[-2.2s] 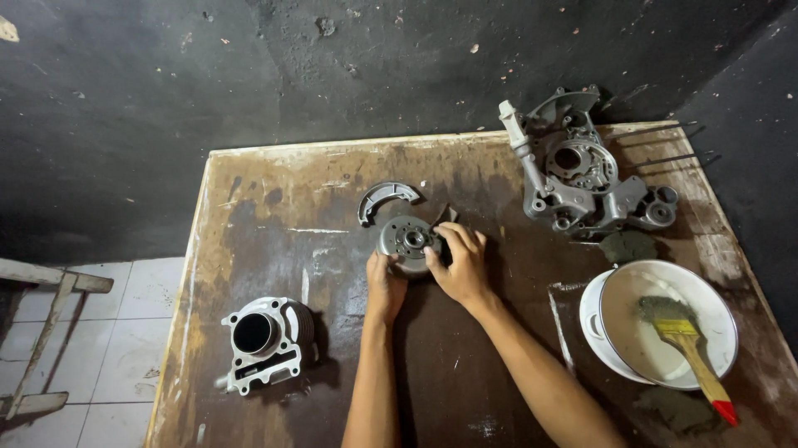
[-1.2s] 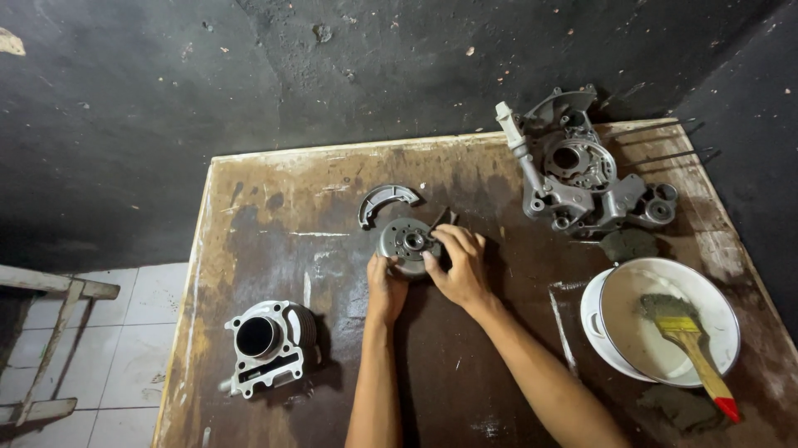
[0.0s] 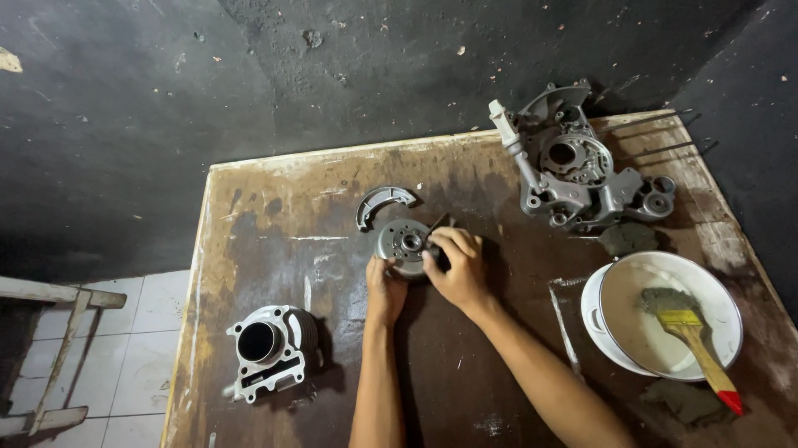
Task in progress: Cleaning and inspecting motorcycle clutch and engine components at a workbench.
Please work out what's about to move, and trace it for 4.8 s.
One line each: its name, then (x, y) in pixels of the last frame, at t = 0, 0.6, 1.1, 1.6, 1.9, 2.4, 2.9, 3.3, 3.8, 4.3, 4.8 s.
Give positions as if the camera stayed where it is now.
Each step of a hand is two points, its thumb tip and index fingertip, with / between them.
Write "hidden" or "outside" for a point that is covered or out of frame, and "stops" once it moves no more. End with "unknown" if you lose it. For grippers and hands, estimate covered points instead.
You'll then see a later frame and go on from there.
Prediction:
folded piece of sandpaper: (435, 231) (429, 235) (420, 252) (432, 237) (433, 232) (424, 254) (624, 251) (621, 283) (619, 312) (637, 307) (661, 288)
right hand: (420, 257)/(429, 246) (417, 275)/(421, 254) (412, 284)/(414, 263) (412, 277)/(426, 247) (414, 270)/(430, 245) (411, 280)/(417, 262) (625, 270)/(628, 252) (635, 296)/(631, 288) (637, 327)/(638, 327) (629, 315)/(638, 306) (653, 299)/(662, 283)

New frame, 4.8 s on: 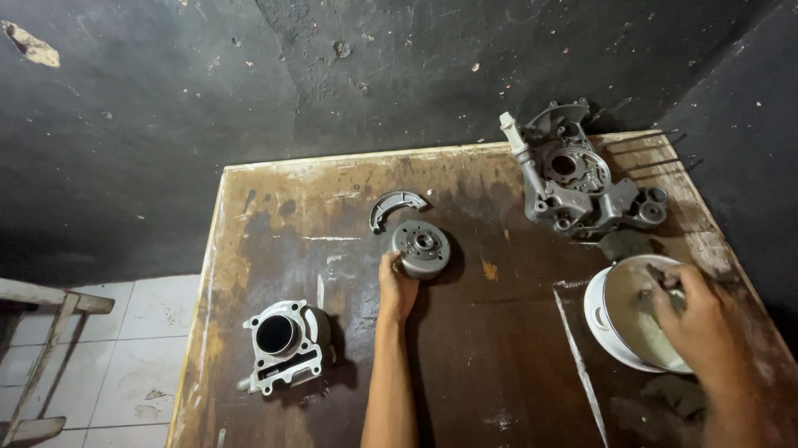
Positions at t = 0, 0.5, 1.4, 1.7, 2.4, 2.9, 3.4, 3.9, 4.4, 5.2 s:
folded piece of sandpaper: (661, 281) (445, 238) (448, 231) (449, 232) (450, 231) (452, 228) (450, 232) (446, 239) (452, 236) (450, 234)
left hand: (395, 251)/(409, 241) (402, 244)/(414, 233) (420, 255)/(419, 244) (423, 256)/(422, 243) (424, 254)/(421, 241) (427, 254)/(423, 238) (426, 255)/(422, 239) (429, 256)/(422, 239) (393, 239)/(417, 238) (436, 258)/(432, 243)
right hand: (654, 291)/(661, 278) (449, 243)/(447, 232) (425, 270)/(447, 241) (429, 276)/(447, 242) (427, 274)/(443, 240) (430, 273)/(448, 236) (427, 275)/(443, 239) (431, 276)/(445, 244) (428, 267)/(449, 242) (430, 269)/(445, 238)

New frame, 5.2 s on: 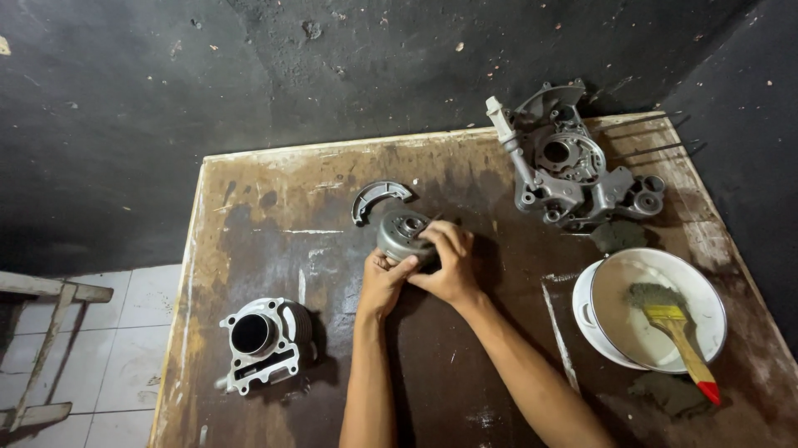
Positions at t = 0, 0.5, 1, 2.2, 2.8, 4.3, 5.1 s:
folded piece of sandpaper: (428, 233) (424, 233) (424, 231) (413, 244) (413, 244) (427, 233) (402, 252)
left hand: (413, 258)/(410, 241) (419, 258)/(412, 246) (383, 244)/(408, 244) stops
right hand: (406, 270)/(421, 238) (417, 264)/(423, 237) (410, 267)/(418, 237) (415, 268)/(419, 241) (414, 261)/(421, 237) (417, 253)/(425, 231) (405, 265)/(411, 243)

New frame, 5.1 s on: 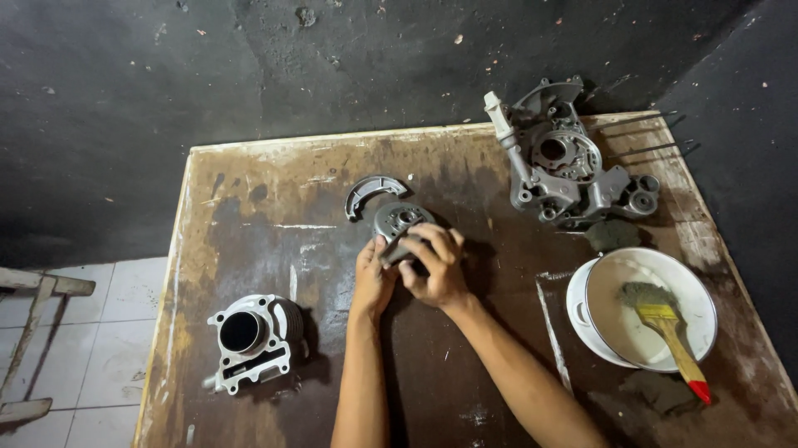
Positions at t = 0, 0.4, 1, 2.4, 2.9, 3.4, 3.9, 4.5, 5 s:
folded piece of sandpaper: (399, 246) (419, 237) (405, 238) (405, 239) (430, 226) (415, 235) (429, 230) stops
left hand: (377, 238)/(395, 233) (402, 248)/(407, 238) (382, 242)/(399, 239) (379, 242)/(394, 248) (384, 241)/(395, 235) (391, 245)/(399, 235) (392, 243)/(400, 234) (419, 254)/(417, 242) (389, 242)/(407, 236)
right hand: (402, 259)/(408, 237) (417, 251)/(422, 232) (411, 254)/(415, 231) (410, 258)/(418, 230) (409, 252)/(424, 220) (414, 251)/(423, 228) (416, 247)/(428, 222) stops

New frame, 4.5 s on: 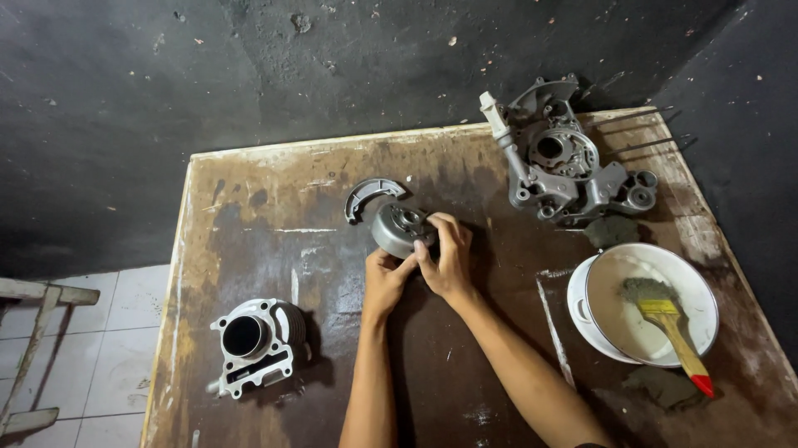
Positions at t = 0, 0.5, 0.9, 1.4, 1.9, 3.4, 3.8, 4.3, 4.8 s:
folded piece of sandpaper: (429, 229) (426, 229) (419, 232) (424, 235) (416, 232) (602, 288) (626, 276) (606, 239) (432, 228)
left hand: (419, 254)/(416, 243) (388, 242)/(406, 236) (408, 249)/(405, 236) (408, 249)/(403, 234) (403, 245)/(395, 229) (401, 245)/(392, 229) (400, 240)/(392, 223) (405, 244)/(398, 225) (386, 239)/(401, 237)
right hand: (417, 242)/(428, 220) (419, 244)/(427, 220) (416, 249)/(424, 224) (417, 245)/(424, 229) (424, 244)/(424, 233) (621, 315)/(615, 301) (641, 296)/(635, 278) (602, 255)/(602, 245) (421, 252)/(434, 226)

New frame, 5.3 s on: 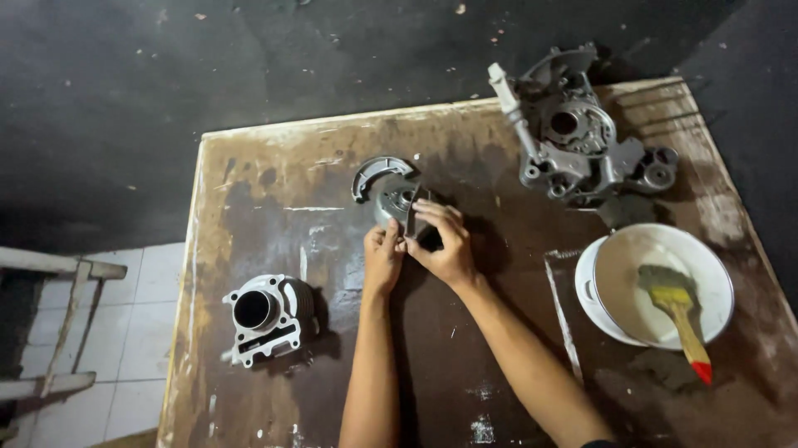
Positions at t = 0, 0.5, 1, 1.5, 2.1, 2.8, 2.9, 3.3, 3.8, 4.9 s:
round metal clutch drum: (403, 209) (404, 208) (405, 207) (410, 212) (424, 220) (416, 226) (415, 229) stops
folded piece of sandpaper: (413, 214) (425, 200) (421, 210) (453, 207) (482, 221) (482, 221) (482, 221) (482, 221) hidden hidden
dirty gray-brown wiping rag: (663, 368) (663, 368) (663, 368) (663, 368) (664, 358) (455, 283) (441, 249) (415, 241) (434, 257) (460, 237)
left hand: (391, 221)/(401, 232) (389, 220)/(404, 224) (390, 223)/(404, 232) (399, 225)/(410, 223) (412, 229)/(417, 222) (397, 228)/(405, 235) (389, 224)/(405, 228) (380, 227)/(405, 229) (378, 229)/(406, 235) (376, 226)/(404, 226)
right hand: (409, 235)/(419, 210) (403, 233)/(427, 198) (407, 236)/(421, 214) (468, 212)/(470, 211) (657, 369)/(671, 359) (491, 249)/(493, 241) (451, 237)/(460, 224) (414, 246)/(406, 234) (432, 207)/(434, 207) (470, 203)/(480, 219)

